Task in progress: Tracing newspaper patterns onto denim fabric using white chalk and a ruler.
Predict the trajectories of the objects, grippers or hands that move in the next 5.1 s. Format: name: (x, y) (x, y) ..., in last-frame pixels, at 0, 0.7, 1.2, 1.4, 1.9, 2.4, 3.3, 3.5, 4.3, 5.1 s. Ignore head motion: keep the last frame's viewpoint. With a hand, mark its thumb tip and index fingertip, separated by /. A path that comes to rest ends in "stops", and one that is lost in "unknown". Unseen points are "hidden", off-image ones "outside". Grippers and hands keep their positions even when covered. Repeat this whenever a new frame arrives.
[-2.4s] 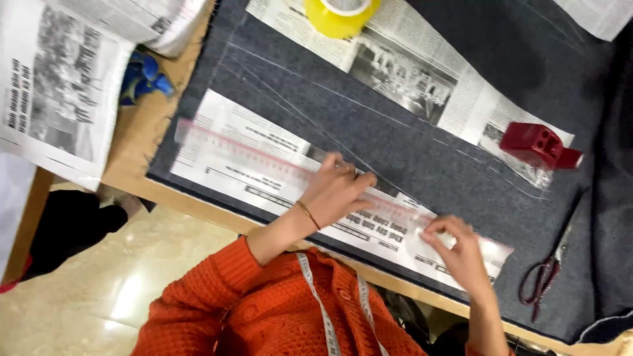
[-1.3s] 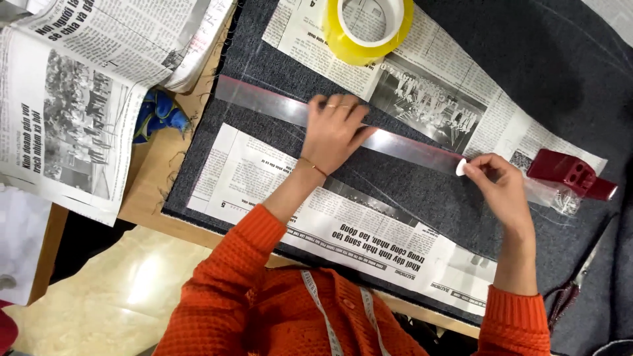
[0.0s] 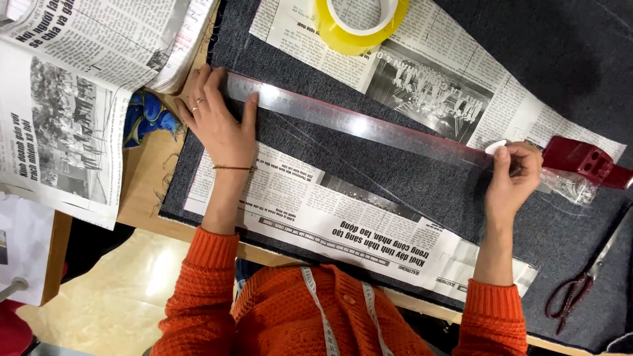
clear ruler with red edge: (386, 132) (356, 144) (368, 129) (373, 131) (378, 134) (371, 136) (369, 136) (370, 136) (341, 128) (336, 119)
white tailor's chalk: (496, 147) (500, 157) (553, 184) (570, 188) (583, 186) (543, 176) (543, 178) (542, 176) (545, 175) (535, 168)
left hand: (255, 90)/(225, 73) (203, 113)/(190, 96) (219, 83)/(213, 70) (224, 82)/(218, 74) (234, 87)/(218, 84) (227, 95)/(190, 86) (215, 109)/(210, 85) (249, 119)/(262, 95) (281, 122)/(294, 97) (251, 105)/(271, 85)
right hand: (502, 147)/(503, 151) (510, 157)/(510, 162) (560, 191)/(553, 191) (577, 195)/(560, 203) (591, 194)/(574, 196) (548, 179)/(540, 185) (550, 181)/(542, 186) (547, 180)/(540, 186) (552, 179)/(544, 182) (538, 174)/(530, 177)

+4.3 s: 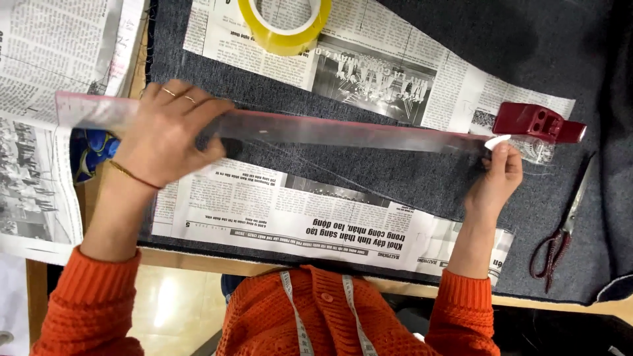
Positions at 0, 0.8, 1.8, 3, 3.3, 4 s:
clear ruler with red edge: (289, 129) (283, 120) (285, 119) (293, 122) (288, 118) (277, 117)
white tailor's chalk: (497, 141) (485, 137) (488, 136) (481, 135) (478, 134) (485, 130)
left hand: (223, 132)/(231, 106) (197, 120)/(212, 97) (273, 151)/(268, 121) (253, 136)/(210, 102) (256, 140)/(214, 102) (263, 143)/(227, 102)
right hand: (503, 144)/(497, 148) (489, 141)/(482, 145) (496, 138)/(483, 145) (486, 139)/(482, 140) (482, 138)/(478, 143) (493, 132)/(482, 136)

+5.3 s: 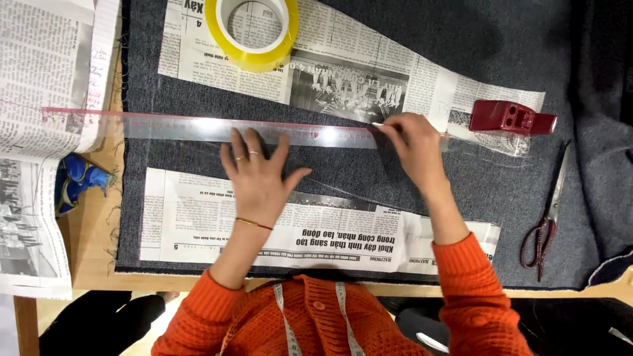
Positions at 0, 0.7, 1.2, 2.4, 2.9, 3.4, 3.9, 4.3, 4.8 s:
clear ruler with red edge: (249, 131) (266, 129) (249, 131) (255, 133) (266, 132) (271, 131) (266, 133) (265, 134) (291, 233)
white tailor's chalk: (377, 125) (209, 113) hidden (314, 123) (237, 118) (277, 124) (316, 130) (359, 184) (357, 255)
left hand: (314, 169)/(283, 134) (305, 184)/(285, 138) (305, 182)/(283, 135) (275, 144)/(234, 118) (247, 133)/(194, 124) (245, 134)/(194, 120) (247, 135)/(197, 124) (251, 152)/(219, 132) (282, 241)/(261, 226)
right hand: (381, 127)/(384, 125) (214, 112)/(212, 117) (333, 127)/(339, 133) (321, 127)/(317, 126) (244, 122)/(247, 127) (167, 114)/(172, 120) (322, 131)/(320, 132) (362, 190)/(363, 182) (360, 260)/(364, 256)

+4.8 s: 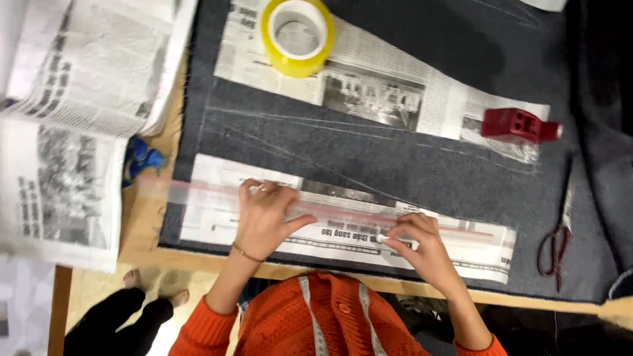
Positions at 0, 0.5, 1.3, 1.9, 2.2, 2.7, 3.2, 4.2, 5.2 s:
clear ruler with red edge: (321, 215) (314, 210) (331, 204) (345, 191) (343, 191) (382, 185) stops
white tailor's chalk: (382, 238) (378, 225) (387, 215) (395, 204) (395, 201) (406, 199) (526, 181) (543, 96) (546, 104)
left hand: (315, 218)/(297, 202) (292, 209)/(273, 199) (249, 174)/(234, 169) (269, 123)/(241, 79) (249, 113)/(212, 75) (310, 150)/(284, 111) (475, 179)/(484, 139) (546, 156)/(531, 121) (541, 155)/(539, 120)
right hand: (385, 243)/(388, 239) (381, 230)/(382, 229) (388, 219)/(391, 217) (399, 210)/(398, 207) (399, 206)/(399, 204) (409, 202)/(412, 202) (525, 188)/(532, 170) (552, 96)/(549, 104) (553, 106)/(553, 110)

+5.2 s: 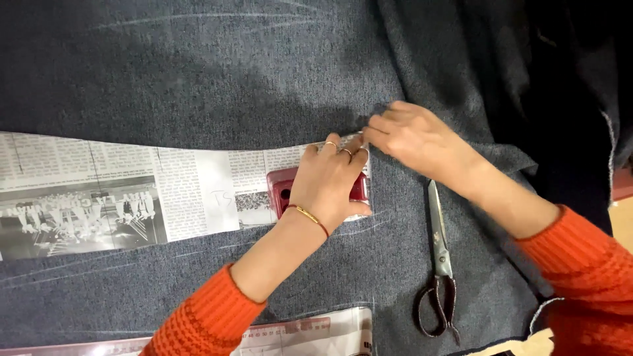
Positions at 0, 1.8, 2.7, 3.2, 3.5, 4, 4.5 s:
white tailor's chalk: (361, 133) hidden (297, 151) (246, 160) (229, 160) (201, 161) hidden
left hand: (370, 212)/(363, 155) (494, 194)/(473, 164) (310, 233)/(289, 176) (278, 238)/(256, 178) (275, 236)/(255, 180) (234, 216)/(215, 176) (233, 214)/(213, 176)

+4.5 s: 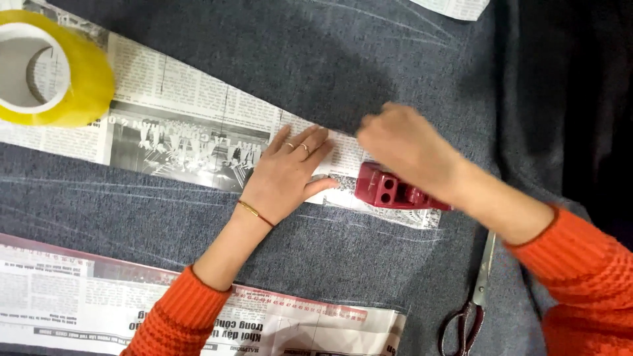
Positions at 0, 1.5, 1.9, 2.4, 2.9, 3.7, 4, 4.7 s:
white tailor's chalk: hidden (275, 120) (254, 93) (244, 88) hidden hidden (164, 49) hidden
left hand: (339, 184)/(330, 144) (269, 165)/(265, 125) (265, 159)/(263, 117) (262, 158)/(262, 116) (257, 156)/(256, 116) (225, 135)/(208, 88) (208, 122)/(171, 70) (209, 121)/(178, 73)
right hand: (365, 139)/(374, 150) (277, 111)/(275, 108) (257, 96)/(251, 93) (250, 86)/(246, 90) (272, 97)/(268, 101) (223, 84)/(225, 92) (169, 49)/(163, 51) (198, 60)/(196, 72)

